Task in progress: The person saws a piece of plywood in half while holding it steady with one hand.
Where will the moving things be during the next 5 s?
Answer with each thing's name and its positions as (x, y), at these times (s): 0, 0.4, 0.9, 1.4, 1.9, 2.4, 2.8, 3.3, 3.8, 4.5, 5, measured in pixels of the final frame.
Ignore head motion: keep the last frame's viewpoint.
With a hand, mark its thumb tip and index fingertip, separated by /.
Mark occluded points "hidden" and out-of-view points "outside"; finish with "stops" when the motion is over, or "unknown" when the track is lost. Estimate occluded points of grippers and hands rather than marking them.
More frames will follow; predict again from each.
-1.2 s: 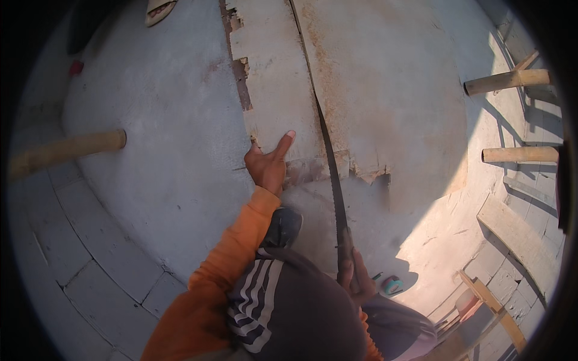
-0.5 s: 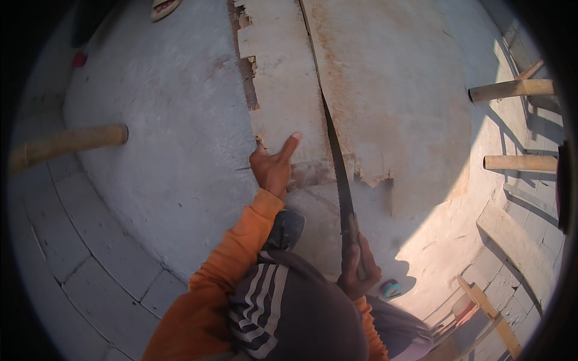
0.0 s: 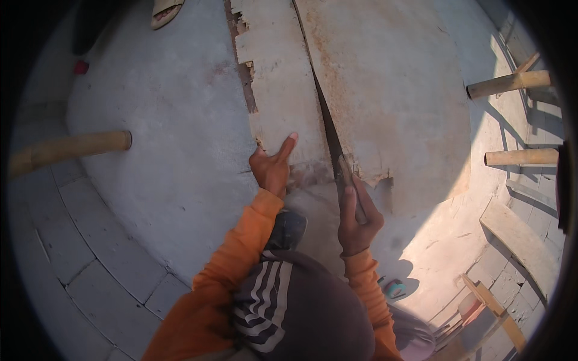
hand saw with dark blade: (335, 144) (337, 144) (338, 147) (333, 154) (342, 186) (347, 198) (337, 173) (345, 191) (355, 237) (341, 169) (340, 176)
right hand: (352, 208)/(357, 192) (351, 205)/(357, 191) (350, 207)/(356, 194) (349, 213)/(355, 199) (355, 249)/(362, 235) (356, 256)/(363, 244) (353, 231)/(360, 218) (355, 248)/(362, 234) (359, 286)/(369, 274) (353, 228)/(359, 214) (351, 226)/(357, 213)

